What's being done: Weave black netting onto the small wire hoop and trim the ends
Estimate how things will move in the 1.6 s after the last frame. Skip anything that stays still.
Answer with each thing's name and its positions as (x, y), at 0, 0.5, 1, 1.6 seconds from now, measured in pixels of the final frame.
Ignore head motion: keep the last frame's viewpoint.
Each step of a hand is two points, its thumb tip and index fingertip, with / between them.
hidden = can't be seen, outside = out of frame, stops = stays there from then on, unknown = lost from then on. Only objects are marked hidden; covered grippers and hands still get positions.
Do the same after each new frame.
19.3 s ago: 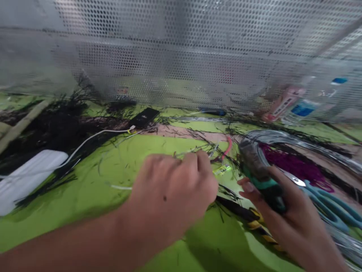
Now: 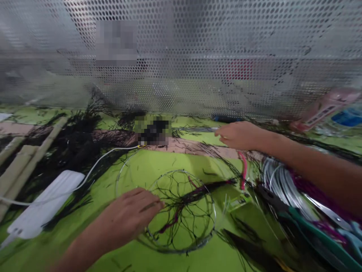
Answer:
left hand: (150, 204)/(164, 205) (124, 183)/(133, 180) (140, 195)/(143, 185) (183, 222)/(187, 214)

